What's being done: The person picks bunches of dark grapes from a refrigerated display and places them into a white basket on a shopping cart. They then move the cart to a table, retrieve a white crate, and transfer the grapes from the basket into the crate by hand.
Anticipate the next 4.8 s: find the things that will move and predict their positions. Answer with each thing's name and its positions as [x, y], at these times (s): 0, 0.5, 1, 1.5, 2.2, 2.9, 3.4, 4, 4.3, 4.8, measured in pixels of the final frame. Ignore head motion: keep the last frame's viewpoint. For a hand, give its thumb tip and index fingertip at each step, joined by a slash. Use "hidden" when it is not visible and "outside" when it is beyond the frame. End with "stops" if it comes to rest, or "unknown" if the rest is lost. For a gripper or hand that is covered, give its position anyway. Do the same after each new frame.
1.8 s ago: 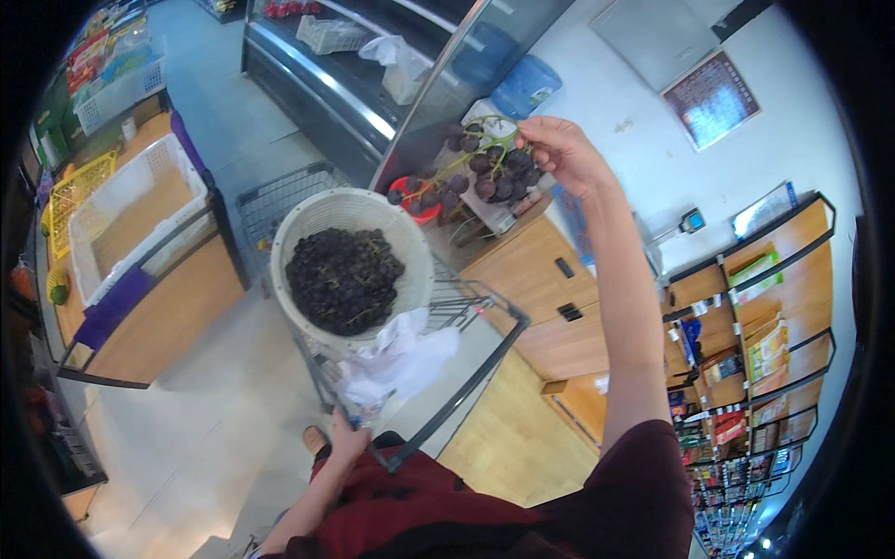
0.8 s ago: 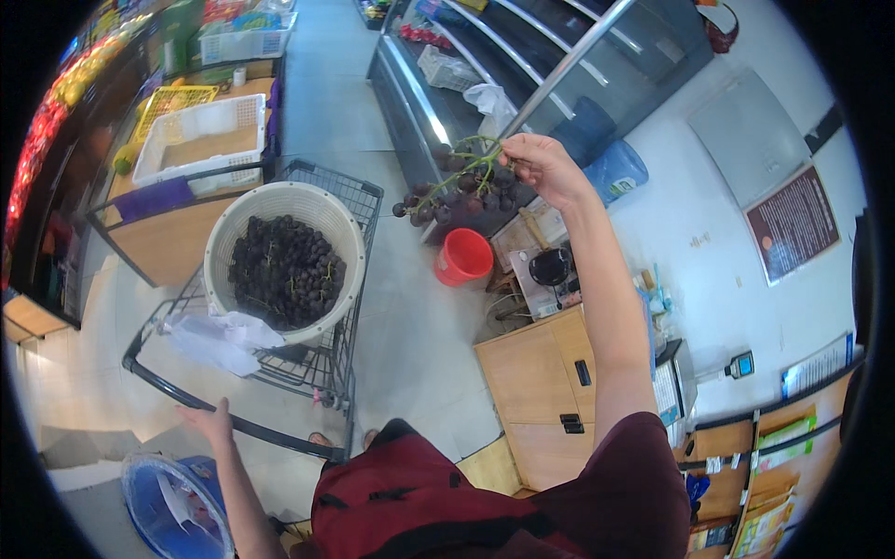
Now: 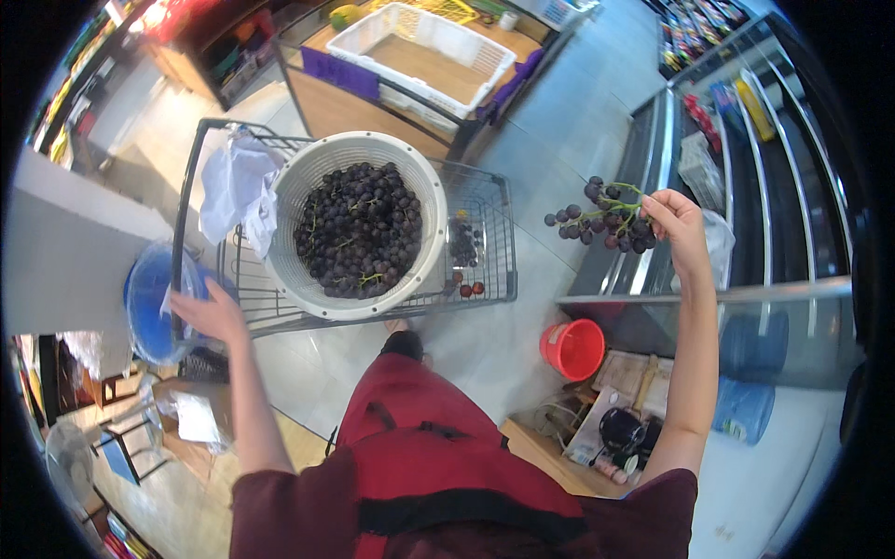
metal shopping cart: [350, 240] [340, 241] [351, 248] [342, 245] [341, 243] [347, 218] stops
round white basket: [355, 226] [340, 234] [336, 235] [335, 235] [345, 249] [338, 218] stops
sparse bunch of dark grapes: [606, 219] [549, 79] [461, 54] [426, 73] [377, 88] [363, 74] stops
small bunch of dark grapes: hidden hidden hidden hidden hidden hidden hidden [348, 257] [362, 233] [367, 168]
left hand: [207, 281]/[170, 295] [326, 316]/[287, 324] [350, 320]/[321, 349] [344, 326]/[311, 350] [358, 350]/[329, 377] [348, 283]/[348, 291] [342, 287]/[340, 297] [331, 258]/[337, 266] [345, 235]/[353, 241] [360, 198]/[354, 184]
right hand: [645, 200]/[646, 208] [578, 56]/[580, 61] [470, 35]/[475, 38] [431, 51]/[433, 49] [367, 67]/[368, 67] [370, 62]/[360, 61] [363, 189]/[357, 192] [334, 235]/[318, 243] [354, 229]/[342, 232] [347, 141]/[344, 154]

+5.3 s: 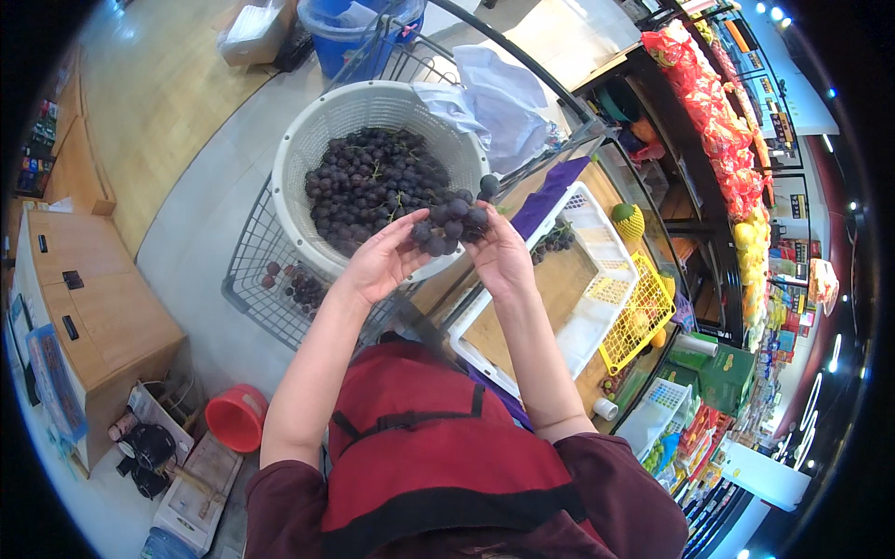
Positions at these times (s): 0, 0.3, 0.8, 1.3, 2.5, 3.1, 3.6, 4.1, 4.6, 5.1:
small bunch of dark grapes: [450, 224] [456, 225] [444, 219] [427, 216] [563, 278] [558, 265] [559, 242] stops
left hand: [406, 222]/[425, 213] [435, 245]/[424, 228] [456, 246]/[452, 238] [430, 242]/[425, 237] [278, 334]/[269, 323] [284, 269]/[278, 250] [337, 223]/[340, 215] [345, 222]/[348, 215] [348, 221]/[350, 215] [375, 181]/[381, 174]
right hand: [493, 209]/[477, 204] [493, 214]/[481, 208] [471, 211]/[460, 209] [455, 214]/[444, 210] [588, 277]/[579, 272] [575, 260]/[572, 264] [452, 205]/[449, 199] [405, 198]/[415, 199] [406, 201]/[413, 206] [414, 156]/[417, 154]

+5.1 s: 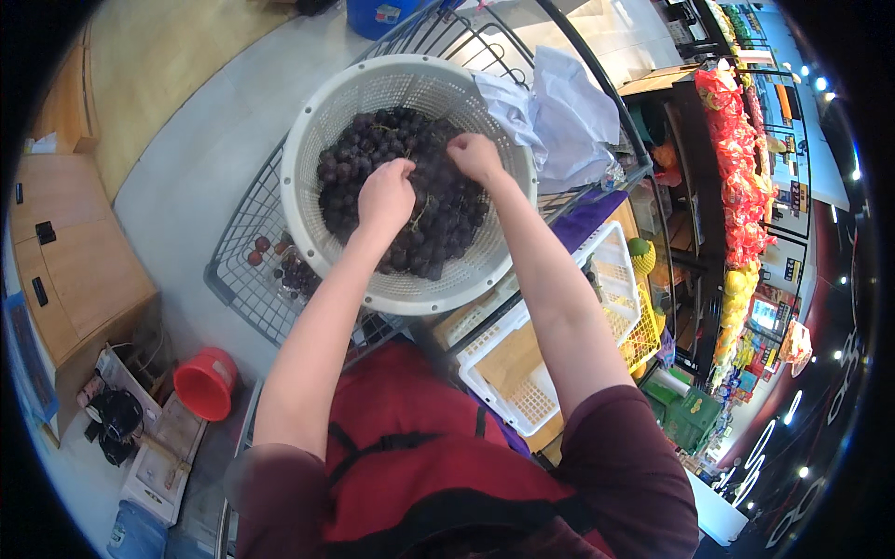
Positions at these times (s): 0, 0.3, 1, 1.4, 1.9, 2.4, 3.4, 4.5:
bunch of dark grapes: hidden hidden hidden hidden hidden [437, 197] [438, 218] [589, 305]
left hand: [403, 176]/[411, 167] [424, 167]/[423, 163] [334, 284]/[322, 264] [310, 301]/[292, 282] [388, 233]/[386, 225] [426, 202]/[419, 204] [430, 223]/[425, 225] [554, 278]/[565, 276]
right hand: [448, 150]/[451, 145] [448, 169]/[449, 157] [447, 170]/[451, 167] [427, 158]/[453, 155] [438, 163]/[454, 162] [440, 169]/[446, 171] [447, 182]/[454, 182] [648, 331]/[639, 329]

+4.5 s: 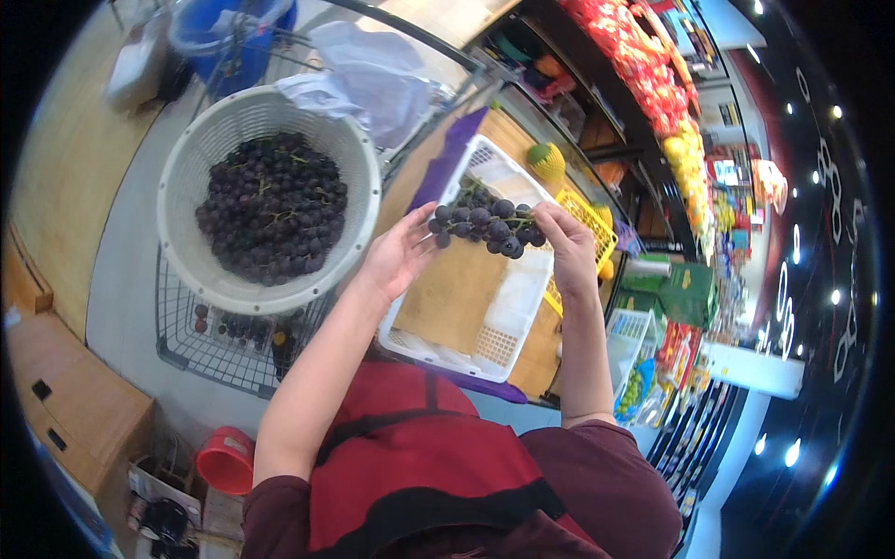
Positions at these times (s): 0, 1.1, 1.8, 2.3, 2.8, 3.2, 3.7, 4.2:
bunch of dark grapes: hidden hidden [302, 164] [304, 145] [395, 179] [485, 226] [439, 281] [423, 282]
left hand: [415, 214]/[433, 208] [192, 277]/[190, 269] [233, 254]/[230, 253] [232, 251]/[228, 249] [352, 202]/[372, 187] [398, 239]/[406, 229] [213, 266]/[213, 259] [193, 264]/[186, 251]
right hand: [540, 216]/[531, 219] [525, 200]/[529, 197] [309, 161]/[310, 158] [327, 147]/[327, 147] [436, 174]/[422, 144] [501, 228]/[495, 212] [446, 281]/[444, 276] [457, 242]/[462, 234]

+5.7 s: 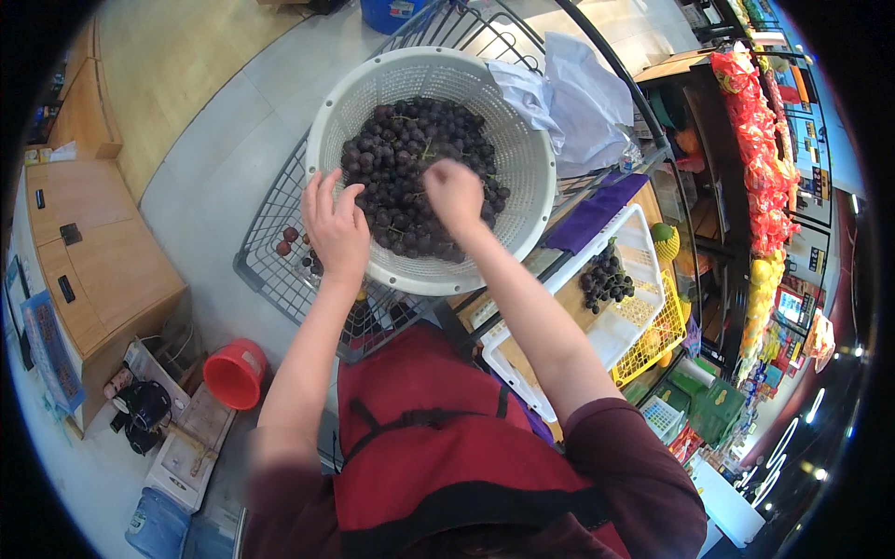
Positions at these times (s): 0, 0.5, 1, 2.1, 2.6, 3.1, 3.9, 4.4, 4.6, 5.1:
slim bunch of dark grapes: hidden [430, 166] [435, 170] [567, 222] [597, 306] [547, 334] [556, 303] stops
left hand: [352, 206]/[358, 187] [353, 208]/[359, 193] [355, 204]/[360, 193] [517, 194]/[542, 185] [572, 289]/[587, 279] [532, 341]/[527, 334] [537, 343]/[540, 334] [369, 194]/[367, 187] [382, 196]/[379, 195] [385, 197]/[381, 198]
right hand: [431, 173]/[432, 173] [429, 156]/[439, 149] [429, 155]/[440, 151] [630, 242]/[635, 238] [650, 325]/[657, 322] [575, 337]/[578, 338] [588, 287]/[591, 277] [498, 184]/[499, 180] [492, 191]/[493, 190] [484, 186]/[483, 194]

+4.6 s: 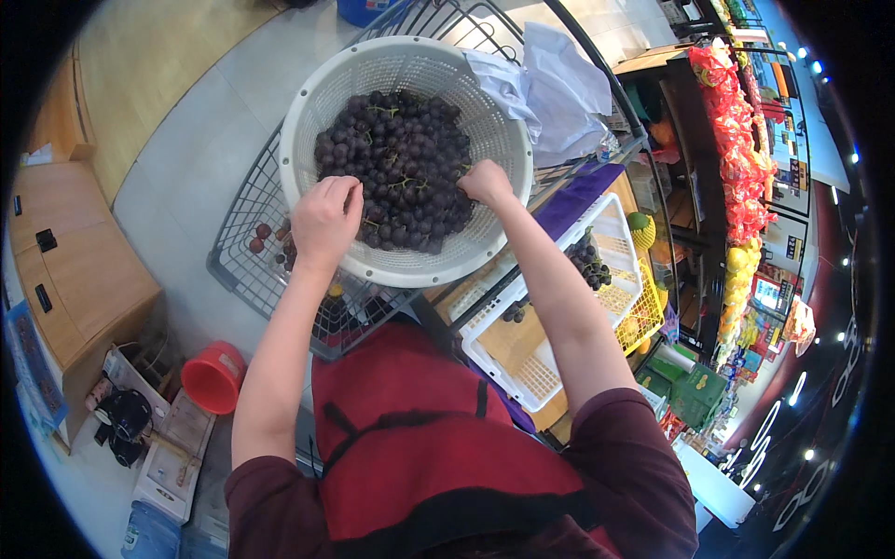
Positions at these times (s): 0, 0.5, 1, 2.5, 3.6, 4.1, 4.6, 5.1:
large bunch of dark grapes: hidden hidden hidden [429, 180] [427, 218] [509, 197] [548, 194] [567, 226]
left hand: [357, 188]/[354, 186] [360, 189]/[356, 190] [409, 189]/[417, 185] [431, 184]/[419, 180] [418, 205]/[420, 187] [439, 161]/[466, 145] [455, 181]/[477, 151] [503, 186]/[501, 158]
right hand: [467, 182]/[468, 181] [459, 177]/[457, 185] [477, 181]/[478, 190] [486, 201]/[491, 192] [470, 212]/[467, 209] [618, 204]/[601, 185] [657, 174]/[651, 180] [654, 219]/[637, 219]

